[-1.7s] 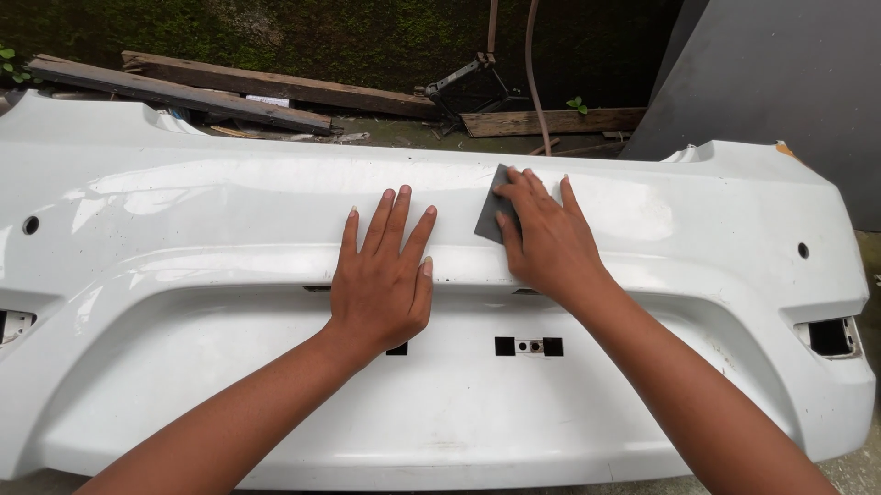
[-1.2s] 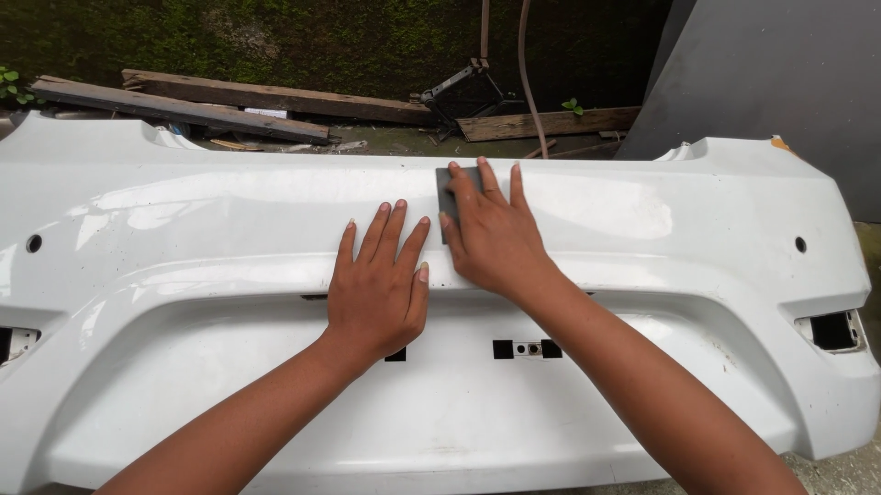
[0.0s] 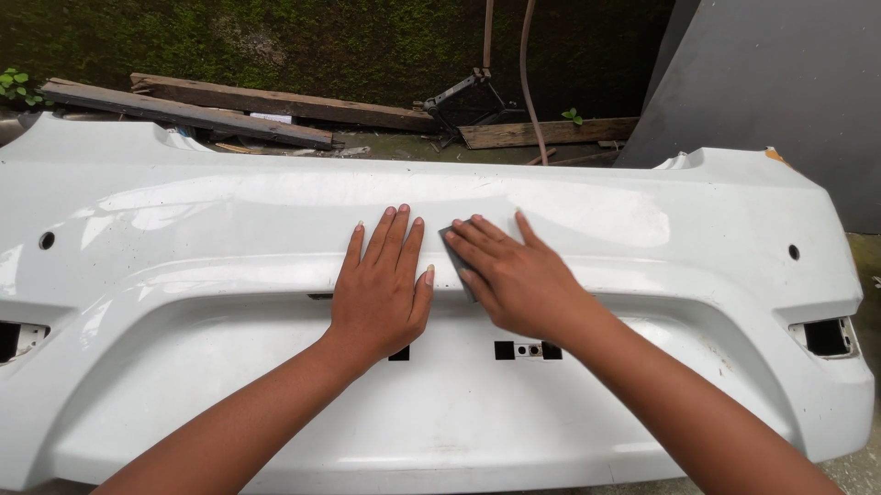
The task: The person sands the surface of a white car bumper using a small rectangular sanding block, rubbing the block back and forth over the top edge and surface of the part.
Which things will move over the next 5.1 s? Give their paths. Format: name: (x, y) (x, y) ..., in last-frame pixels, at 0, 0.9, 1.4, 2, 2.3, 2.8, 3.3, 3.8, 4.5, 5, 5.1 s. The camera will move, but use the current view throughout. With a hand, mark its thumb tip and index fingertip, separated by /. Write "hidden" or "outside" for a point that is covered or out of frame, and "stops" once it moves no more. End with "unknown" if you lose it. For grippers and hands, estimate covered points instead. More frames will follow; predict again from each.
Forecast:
dark gray folded sandpaper: (461, 257) (488, 190) (458, 250) (450, 282) (507, 219) (503, 204) (441, 228) (388, 176) (364, 171) (412, 188) (407, 197)
left hand: (431, 272)/(421, 223) (427, 271)/(421, 223) (430, 271)/(420, 223) (424, 270)/(422, 222) (424, 269)/(422, 222) (424, 270)/(420, 223) (405, 247)/(404, 216) (343, 211)/(342, 176) (335, 214)/(339, 176) stops
right hand: (464, 274)/(448, 235) (481, 197)/(480, 167) (458, 280)/(446, 244) (450, 301)/(436, 261) (504, 228)/(498, 196) (496, 216)/(499, 181) (442, 240)/(432, 201) (394, 206)/(383, 167) (371, 196)/(363, 161) (413, 190)/(410, 161) (410, 206)/(401, 174)

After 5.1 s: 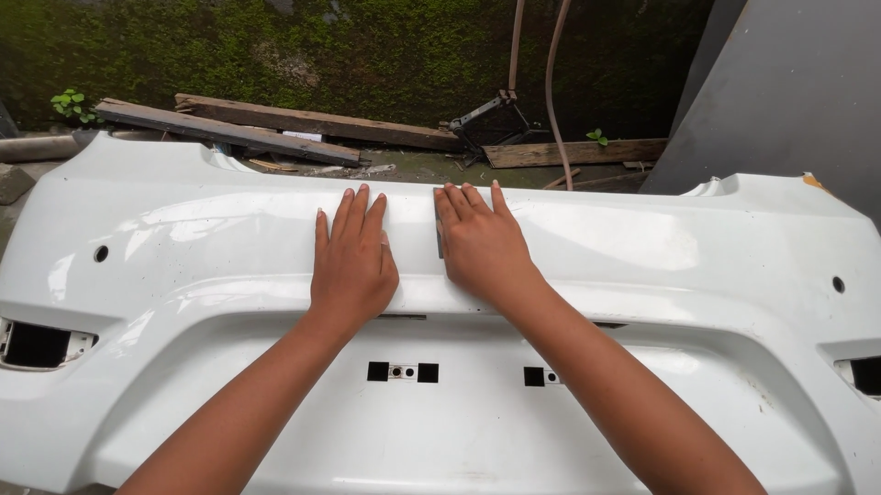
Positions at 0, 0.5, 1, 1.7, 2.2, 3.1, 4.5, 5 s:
dark gray folded sandpaper: (443, 221) (403, 190) (466, 214) (418, 220) (404, 258) (401, 303) (410, 247) (412, 229)
left hand: (376, 240)/(382, 202) (374, 237)/(380, 200) (376, 238)/(388, 204) (347, 230)/(365, 194) stops
right hand: (446, 230)/(438, 198) (404, 210)/(400, 181) (471, 213)/(470, 186) (418, 224)/(416, 193) (401, 267)/(393, 231) (395, 321)/(386, 285) (427, 273)/(401, 222) (429, 250)/(407, 208)

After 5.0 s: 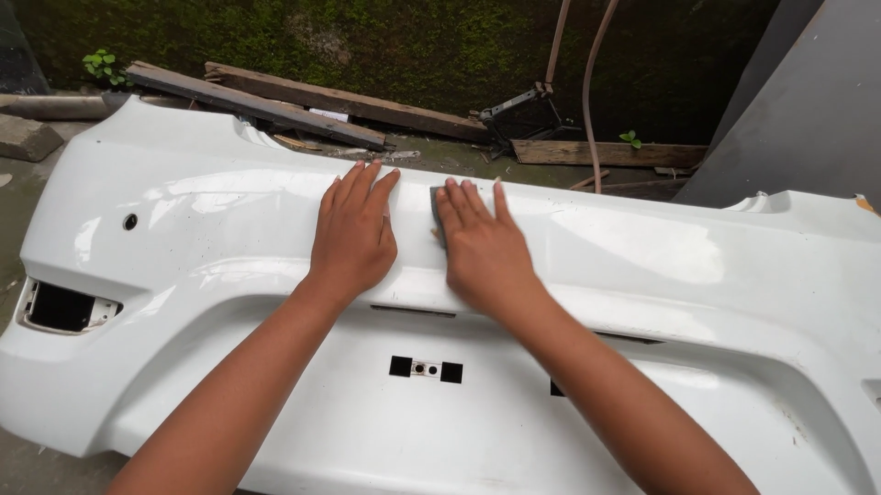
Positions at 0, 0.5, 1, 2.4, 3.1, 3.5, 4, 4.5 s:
dark gray folded sandpaper: (442, 216) (418, 236) (446, 189) (414, 183) (417, 240) (420, 234) (419, 202) (421, 208)
right hand: (457, 239)/(438, 194) (432, 254)/(411, 217) (460, 211)/(439, 171) (428, 198)/(413, 168) (435, 267)/(405, 233) (442, 251)/(404, 218) (442, 217)/(410, 182) (440, 222)/(409, 191)

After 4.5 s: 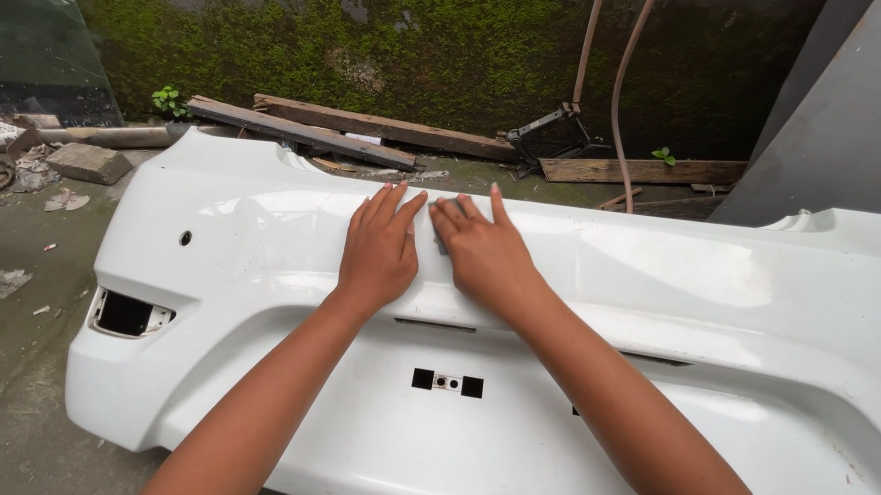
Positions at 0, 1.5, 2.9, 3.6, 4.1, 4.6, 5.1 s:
dark gray folded sandpaper: (443, 228) (479, 220) (483, 221) (473, 230) (440, 207) (440, 218) (427, 205)
right hand: (461, 242)/(432, 213) (493, 234)/(467, 209) (495, 236)/(467, 209) (485, 248)/(456, 219) (457, 219)/(435, 192) (463, 231)/(436, 209) (448, 216)/(422, 192)

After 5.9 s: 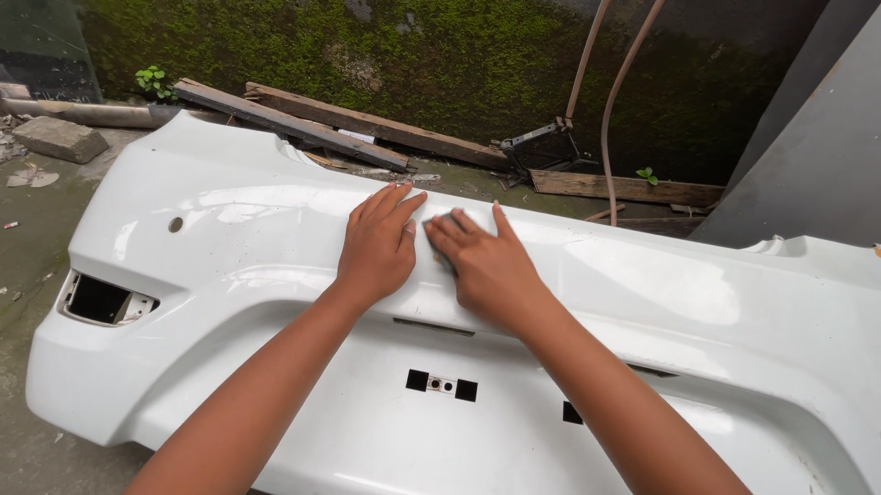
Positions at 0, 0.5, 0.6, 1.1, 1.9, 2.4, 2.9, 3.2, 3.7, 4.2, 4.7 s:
dark gray folded sandpaper: (440, 242) (460, 273) (443, 293) (460, 261) (569, 282) (592, 282) (634, 306) (621, 303) (766, 366) (817, 386) (756, 360)
left hand: (406, 224)/(423, 199) (407, 226)/(426, 202) (408, 225)/(427, 201) (411, 227)/(429, 202) (477, 272)/(488, 241) (528, 272)/(543, 251) (594, 297)/(609, 272) (581, 298)/(606, 274) (713, 384)/(730, 295) (784, 433)/(783, 341) (762, 395)/(755, 298)
right hand: (459, 261)/(427, 229) (472, 294)/(447, 257) (448, 316)/(428, 284) (475, 283)/(449, 253) (550, 314)/(550, 261) (594, 293)/(581, 257) (660, 310)/(651, 300) (591, 365)/(600, 302) (817, 350)/(808, 334) (865, 387)/(851, 343) (765, 411)/(756, 350)

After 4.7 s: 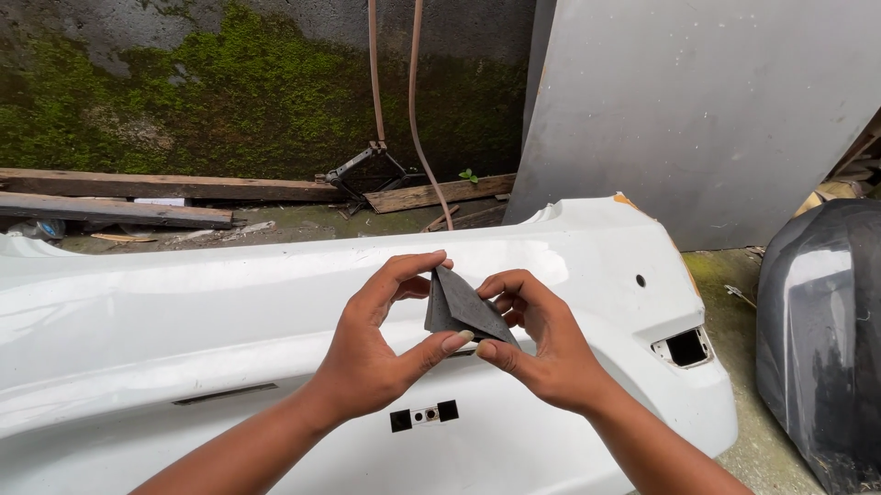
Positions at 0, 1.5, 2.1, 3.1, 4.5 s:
dark gray folded sandpaper: (465, 308) (460, 302) (463, 286) (454, 312) (383, 260)
left hand: (462, 334)/(445, 260) (444, 285)/(437, 270) (426, 287)/(421, 282) (438, 302)/(439, 293) (334, 278)/(333, 245)
right hand: (481, 346)/(482, 299) (493, 296)/(518, 284) (479, 306)/(481, 276) (467, 309)/(441, 291) (376, 254)/(371, 235)

